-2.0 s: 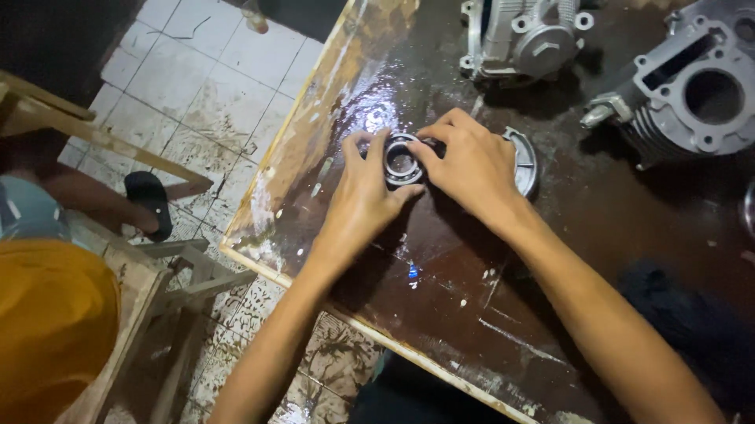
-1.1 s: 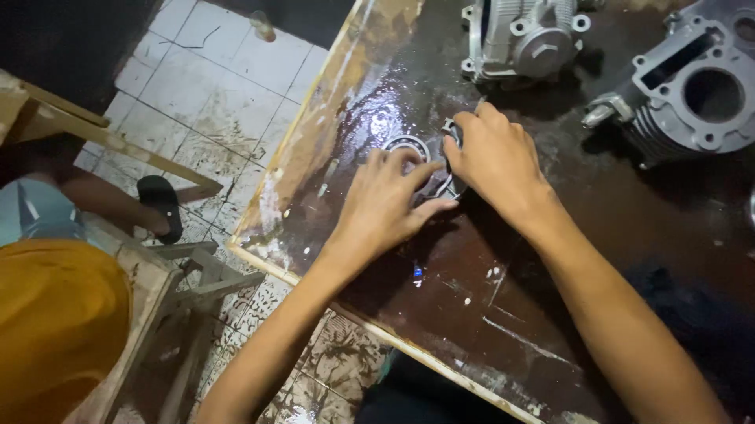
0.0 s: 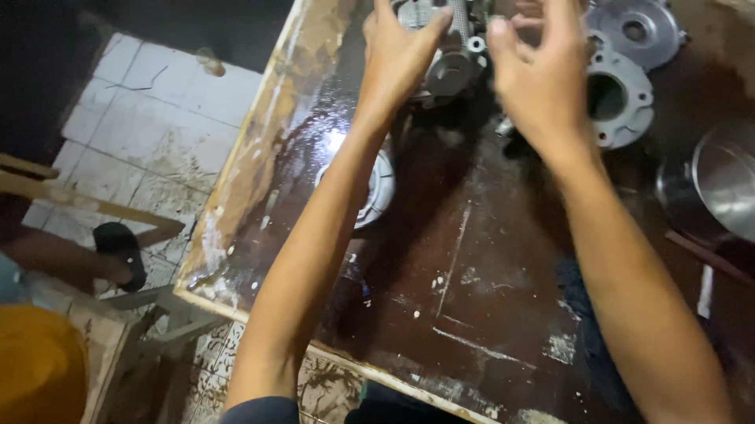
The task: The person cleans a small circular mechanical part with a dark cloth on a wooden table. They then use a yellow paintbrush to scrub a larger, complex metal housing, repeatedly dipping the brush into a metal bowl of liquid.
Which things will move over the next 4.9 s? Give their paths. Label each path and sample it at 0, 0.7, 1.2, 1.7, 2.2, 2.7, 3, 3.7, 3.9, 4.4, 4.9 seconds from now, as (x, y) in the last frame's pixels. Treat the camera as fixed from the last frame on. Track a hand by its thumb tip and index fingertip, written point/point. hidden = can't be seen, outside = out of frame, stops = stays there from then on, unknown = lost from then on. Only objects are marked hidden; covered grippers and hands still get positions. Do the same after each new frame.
grey finned cylinder head: (439, 45) (388, 42) (354, 40) stops
silver engine cylinder block: (602, 100) (602, 100) (574, 79) (553, 74) (484, 71) (463, 72) stops
ribbed metal housing cover: (635, 32) (635, 32) (635, 32) (635, 32) (635, 32) outside (597, 19) (657, 59) (663, 86) (588, 167) (560, 173)
left hand: (447, 15)/outside (366, 30)/(345, 23) (541, 60)/(522, 14) (530, 71)/(487, 44) (470, 70)/(430, 34) (611, 50)/(639, 10) (603, 77)/(632, 26) (634, 87)/(676, 28) (659, 114)/(659, 73) (559, 133)/(597, 135) (509, 140)/(559, 150)
right hand: (498, 24)/outside (402, 33)/outside (590, 72)/(618, 32) (573, 71)/(597, 45) (507, 74)/(528, 50) outside (740, 43)/(731, 41) outside outside outside (736, 203)/(695, 203)

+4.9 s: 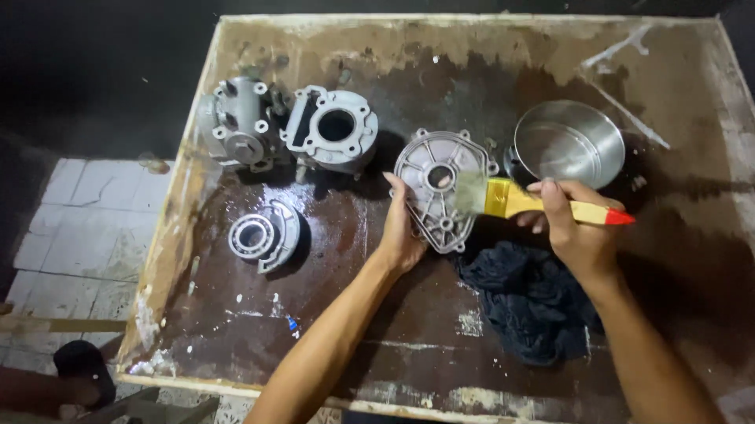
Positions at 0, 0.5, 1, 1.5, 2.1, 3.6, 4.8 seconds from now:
ribbed metal housing cover: (441, 188) (433, 184) (430, 188) (431, 188) (438, 187) (440, 187) (464, 210)
yellow paintbrush with red tip: (540, 204) (547, 201) (631, 160) (599, 154) (521, 213) (535, 208) (537, 197)
left hand: (388, 170)/(438, 170) (385, 169)/(434, 169) (383, 170)/(436, 167) (384, 171)/(434, 167) (387, 170)/(434, 171) (388, 169)/(440, 170) (418, 182)/(462, 190)
right hand: (548, 183)/(531, 190) (556, 187)/(538, 191) (624, 154)/(603, 167) (587, 137)/(577, 149) (535, 199)/(522, 205) (530, 203)/(517, 206) (534, 207)/(517, 209)

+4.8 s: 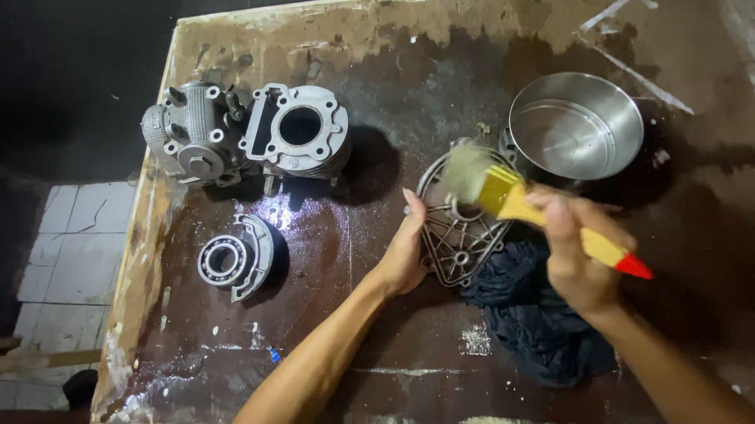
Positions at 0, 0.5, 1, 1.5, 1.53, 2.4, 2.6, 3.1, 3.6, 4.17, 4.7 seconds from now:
ribbed metal housing cover: (464, 213) (461, 209) (440, 194) (431, 186) (429, 186) (424, 189) (426, 186) (433, 188) (437, 189) (447, 196) (444, 198)
yellow paintbrush with red tip: (543, 212) (515, 230) (496, 255) (501, 250) (499, 257) (527, 237) (525, 223) (549, 207) (543, 224) (546, 218) (533, 215)
left hand: (408, 191)/(459, 194) (401, 189)/(451, 193) (373, 180)/(440, 177) (367, 180)/(423, 167) (365, 180)/(422, 167) (358, 177)/(410, 160) (360, 177)/(418, 164) (365, 175)/(422, 163) (370, 175)/(427, 165) (381, 174)/(437, 168) (383, 178)/(429, 161)
right hand: (540, 215)/(521, 216) (513, 228)/(484, 227) (503, 247)/(481, 238) (510, 246)/(492, 238) (507, 252)/(490, 245) (520, 233)/(505, 234) (540, 205)/(523, 203) (551, 201)/(532, 204) (527, 265)/(516, 225) (552, 211)/(526, 221) (529, 215)/(506, 211)

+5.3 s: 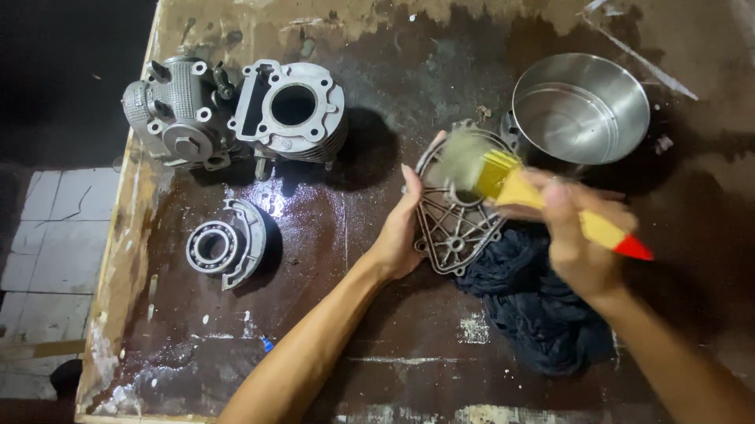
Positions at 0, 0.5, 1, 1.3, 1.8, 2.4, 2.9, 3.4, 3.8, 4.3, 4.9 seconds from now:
ribbed metal housing cover: (462, 199) (445, 183) (419, 168) (419, 170) (425, 177) (433, 177) stops
yellow paintbrush with red tip: (543, 198) (519, 218) (527, 214) (538, 212) (572, 117) (651, 71) (552, 199) (540, 221) (558, 198) (547, 211) (536, 211)
left hand: (405, 165)/(447, 144) (378, 159)/(422, 136) (351, 161)/(397, 133) (354, 160)/(404, 136) (363, 156)/(412, 142) (371, 161)/(414, 140) (368, 160)/(422, 145) (367, 158)/(412, 134) (369, 160)/(414, 136) (370, 160)/(422, 144) (370, 158)/(422, 142)
right hand: (534, 199)/(510, 188) (529, 203)/(511, 190) (537, 192)/(518, 178) (545, 197)/(515, 194) (563, 109)/(556, 112) (653, 45)/(625, 56) (556, 184)/(530, 187) (538, 211)/(521, 210) (550, 190)/(541, 179) (551, 199)/(530, 195) (536, 202)/(517, 203)

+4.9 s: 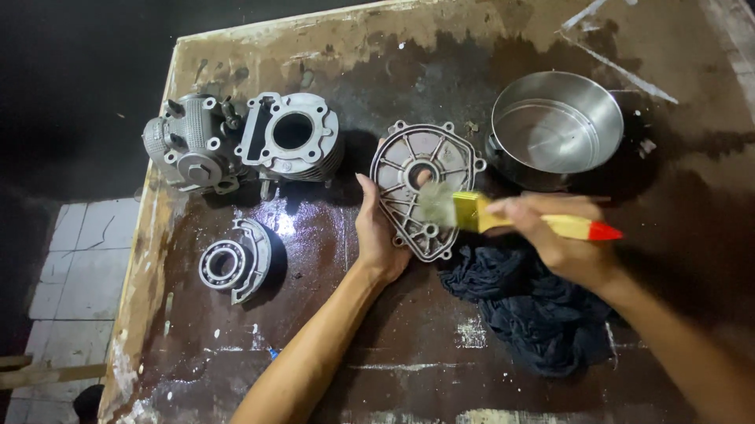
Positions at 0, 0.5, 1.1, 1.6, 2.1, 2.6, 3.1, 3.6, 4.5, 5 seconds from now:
ribbed metal housing cover: (423, 187) (417, 188) (418, 186) (441, 188) (437, 190) (420, 185) (407, 182) stops
yellow paintbrush with red tip: (517, 217) (514, 222) (507, 230) (505, 238) (517, 229) (504, 247) (512, 234) (517, 225) (513, 235) (510, 230)
left hand: (359, 173)/(409, 156) (355, 173)/(407, 158) (357, 172)/(409, 158) (373, 175)/(410, 149) (370, 174)/(408, 147) (357, 176)/(391, 145) (346, 173)/(402, 153) stops
right hand: (515, 208)/(499, 210) (510, 218)/(486, 222) (503, 233)/(480, 230) (497, 233)/(479, 219) (508, 219)/(489, 214) (499, 243)/(484, 244) (504, 231)/(491, 225) (510, 217)/(496, 220) (507, 233)/(493, 233) (503, 231)/(487, 233)

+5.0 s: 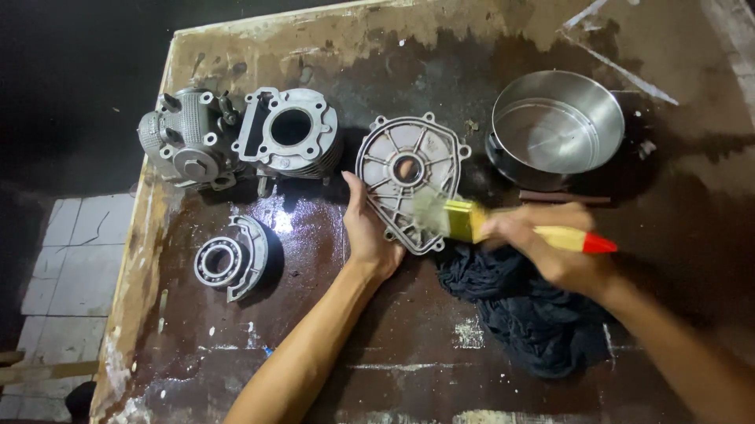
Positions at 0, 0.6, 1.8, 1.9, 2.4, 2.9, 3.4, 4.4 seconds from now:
ribbed metal housing cover: (408, 180) (408, 182) (419, 182) (422, 182) (422, 183) (417, 184) (423, 185) (453, 205)
yellow paintbrush with red tip: (511, 227) (514, 228) (535, 205) (532, 203) (536, 203) (538, 201) (587, 154) (527, 202)
left hand: (346, 170)/(400, 155) (347, 170)/(400, 152) (353, 171)/(407, 155) (355, 169)/(409, 155) (356, 170)/(408, 158) (355, 168)/(406, 154) (361, 167)/(408, 153) (392, 172)/(429, 144)
right hand: (504, 228)/(487, 230) (508, 226)/(492, 229) (534, 191)/(515, 188) (527, 196)/(513, 193) (537, 189)/(518, 187) (530, 194)/(511, 195) (572, 152)/(563, 152) (516, 206)/(505, 192)

